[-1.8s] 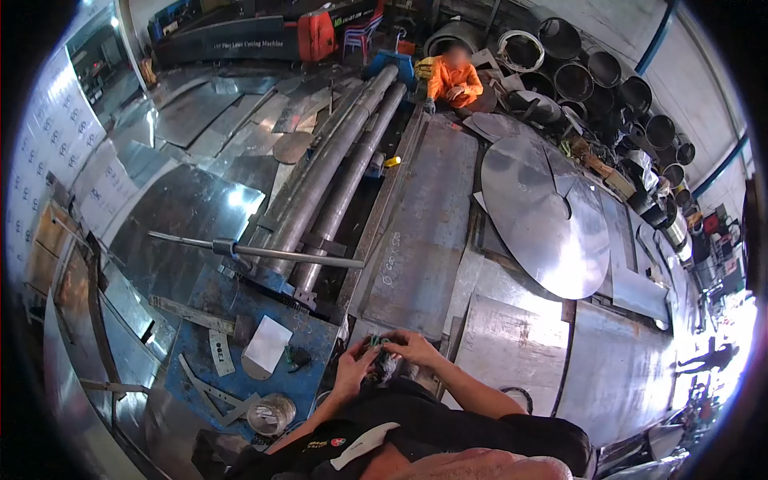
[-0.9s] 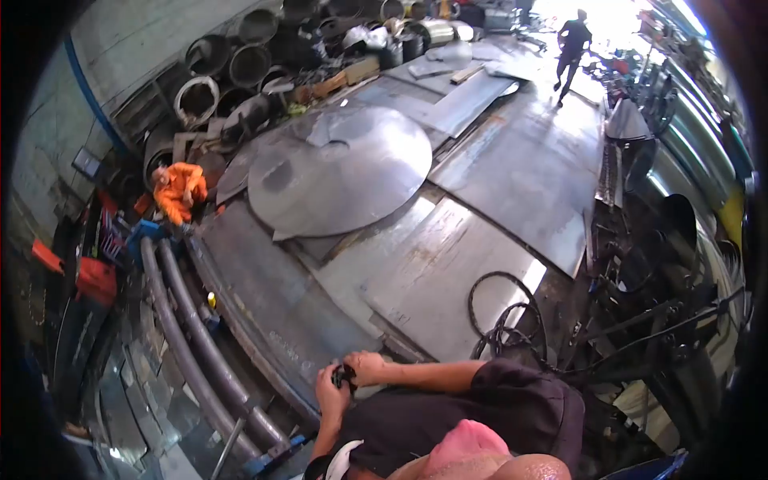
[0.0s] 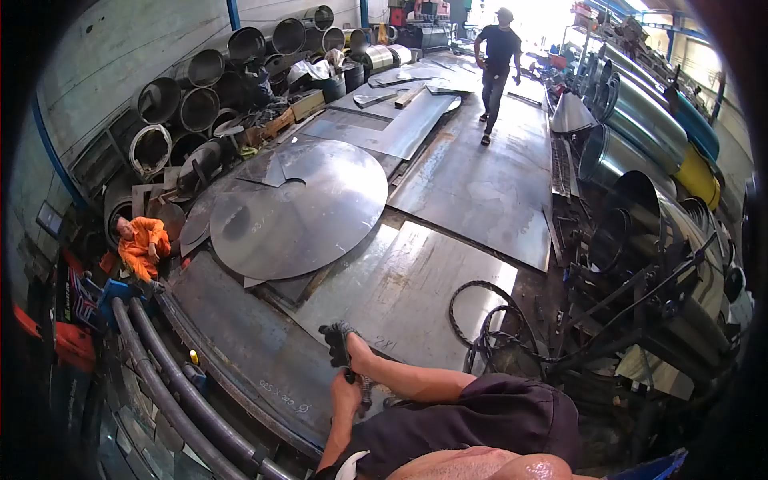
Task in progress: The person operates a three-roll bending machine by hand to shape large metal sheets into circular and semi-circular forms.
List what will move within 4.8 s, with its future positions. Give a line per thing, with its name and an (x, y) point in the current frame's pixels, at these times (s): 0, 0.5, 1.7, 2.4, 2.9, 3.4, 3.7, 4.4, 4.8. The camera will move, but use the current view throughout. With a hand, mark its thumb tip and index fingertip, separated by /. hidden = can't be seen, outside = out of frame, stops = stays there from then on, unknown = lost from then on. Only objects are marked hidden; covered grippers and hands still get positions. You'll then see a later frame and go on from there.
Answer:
left hand: (357, 375)/(348, 372) (338, 371)/(329, 366) (343, 347)/(337, 340) (350, 364)/(344, 372) (321, 385)/(324, 385) (329, 405)/(317, 396) (337, 418)/(329, 409) (326, 385)/(314, 376) (324, 406)/(341, 411)
right hand: (336, 338)/(328, 343) (340, 369)/(344, 367) (307, 284)/(276, 301) (300, 346)/(308, 356) (311, 355)/(311, 355) (336, 404)/(327, 402) (338, 399)/(335, 400) (348, 389)/(328, 377) (341, 388)/(333, 379)

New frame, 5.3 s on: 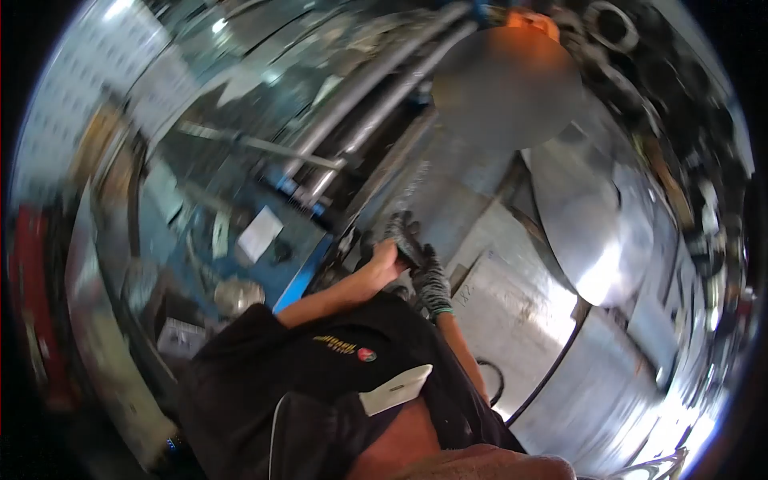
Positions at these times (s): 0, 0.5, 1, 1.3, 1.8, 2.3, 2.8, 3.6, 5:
long steel T-handle crank bar: (252, 144) (252, 144) (252, 144) (252, 144) (252, 144) (244, 151) (244, 152) (236, 147) (245, 150)
left hand: (401, 231)/(413, 226) (361, 209)/(373, 210) (241, 165)/(262, 144) (191, 165)/(210, 136) (175, 147)/(178, 141) (190, 143)/(187, 120) (213, 204)/(210, 203) (214, 150)/(202, 150) (271, 142)/(278, 149)
right hand: (415, 267)/(428, 246) (356, 216)/(360, 201) (287, 199)/(292, 189) (249, 202)/(256, 199) (251, 158)/(250, 139) (289, 159)/(289, 149) (269, 67)/(259, 56) (433, 132)/(435, 136) (318, 109)/(320, 107)

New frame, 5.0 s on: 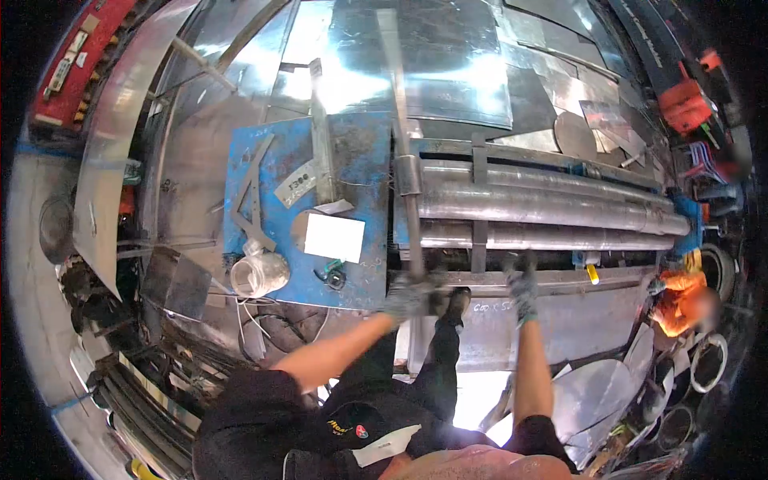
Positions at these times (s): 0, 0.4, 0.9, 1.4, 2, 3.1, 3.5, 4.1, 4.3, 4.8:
long steel T-handle crank bar: (409, 180) (425, 181) (389, 175) (424, 184) (424, 183) (308, 148) (382, 173) (386, 172) (378, 165) (372, 190)
dark flat metal strip: (480, 234) (480, 234) (480, 234) (483, 234) (480, 235) (480, 235) (478, 229) (491, 285) (489, 319) (442, 288)
left hand: (439, 277)/(436, 274) (418, 199)/(419, 183) (374, 243)/(365, 241) (460, 244)/(449, 240) (428, 251)/(424, 251) (334, 96)/(334, 90) (385, 243)/(371, 247) (388, 245)/(374, 247) (380, 244)/(372, 244) (381, 248)/(374, 242)
right hand: (519, 261)/(522, 255) (469, 412)/(469, 411) (502, 318)/(501, 313) (485, 259)/(497, 257) (485, 264)/(480, 265) (494, 307)/(497, 309) (481, 257)/(479, 251) (493, 342)/(490, 345) (485, 360)/(481, 362) (432, 309)/(427, 311)

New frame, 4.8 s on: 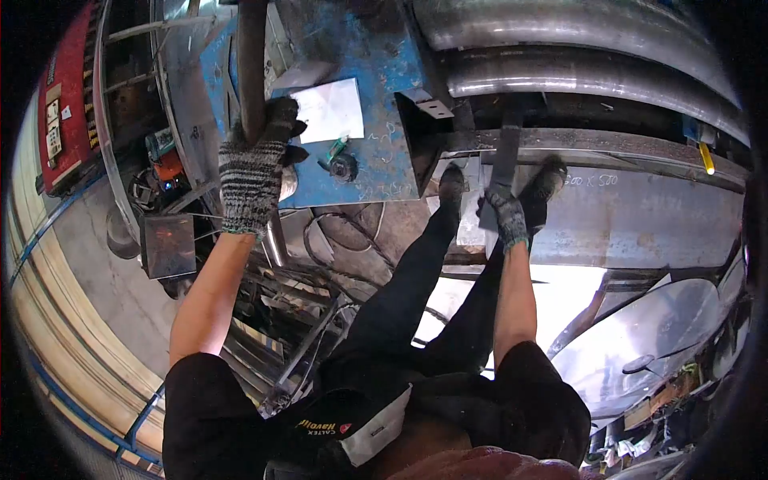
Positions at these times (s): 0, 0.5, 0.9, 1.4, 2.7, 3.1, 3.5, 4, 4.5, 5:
long steel T-handle crank bar: (251, 30) outside outside (278, 12) (268, 3) (224, 42) outside (203, 38) (240, 29) outside
dark flat metal strip: (505, 156) (479, 150) (478, 143) stops
left hand: (289, 115)/(288, 108) (291, 126)/(286, 109) (281, 124)/(275, 101) (200, 41)/(199, 22) (246, 26)/outside outside outside outside outside outside
right hand: (491, 190)/(484, 193) (469, 180)/(464, 183) (482, 156)/(482, 156) (596, 243)/(589, 244) (562, 366)/(556, 360) (728, 176)/(725, 179) unknown

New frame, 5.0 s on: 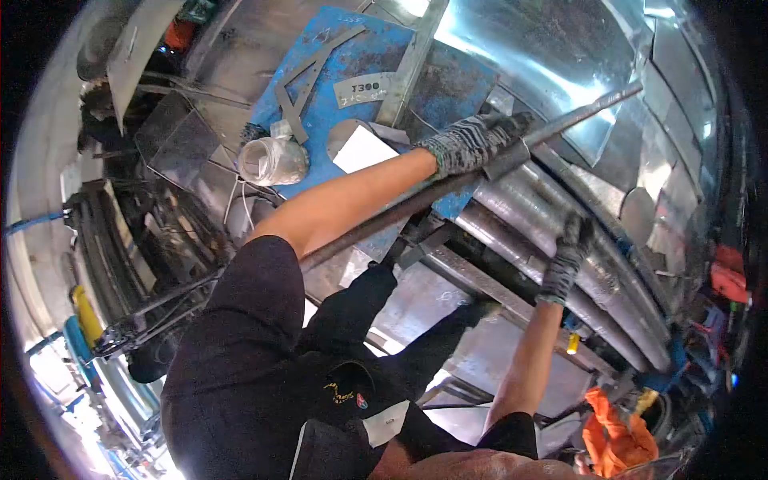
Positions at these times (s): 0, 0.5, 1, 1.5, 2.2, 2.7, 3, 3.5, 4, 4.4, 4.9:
long steel T-handle crank bar: (504, 160) (530, 179) (526, 174) (513, 162) (478, 172) (495, 162) (498, 174) stops
rectangular steel tube: (410, 66) (403, 45) (353, 76) (253, 130) (226, 259) (274, 320) (345, 402) (501, 413) (574, 335) (560, 311) (565, 297)
left hand: (509, 139)/(507, 117) (415, 74)/(397, 71) (378, 99)/(366, 92) (264, 106)/(295, 86) (300, 276)/(313, 264) (325, 299)/(341, 286) (377, 353)/(390, 315) (493, 399)/(522, 379) (567, 343)/(575, 326) (571, 330)/(582, 312) (571, 309)/(584, 291)
right hand: (566, 220)/(581, 217) (495, 111)/(512, 97) (498, 109)/(513, 101) (486, 129)/(536, 129) (303, 267)/(297, 261) (324, 257)/(341, 247) (398, 340)/(410, 320) (485, 385)/(503, 371) (559, 350)/(568, 342) (545, 305)/(559, 297) (557, 288)/(563, 279)

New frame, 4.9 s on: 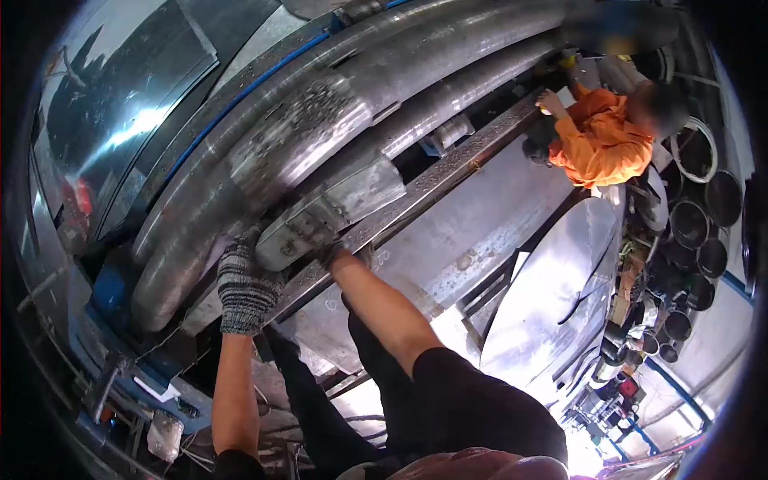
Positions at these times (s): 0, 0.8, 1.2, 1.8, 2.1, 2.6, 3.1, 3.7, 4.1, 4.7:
rectangular steel tube: (288, 240) (284, 240) (273, 235) (277, 228) (269, 237) (258, 250) (253, 257) stops
curved shiny metal sheet: (300, 132) (460, 50) (467, 57) (392, 77) (392, 77) (392, 77) (392, 77) hidden hidden hidden
left hand: (287, 263)/(259, 225) (300, 246)/(280, 218) (297, 238)/(273, 215) (296, 239)/(269, 218) (255, 293)/(244, 283) (262, 361)/(268, 350) (159, 461)/(153, 442) outside/(149, 459) outside outside/(274, 472)
right hand: (284, 238)/(280, 212) (427, 95)/(436, 89) (421, 99)/(434, 84) (389, 122)/(399, 106) (364, 137)/(377, 125) (373, 173)/(374, 149) (382, 379)/(389, 368) outside/(378, 470) outside/(459, 471) outside

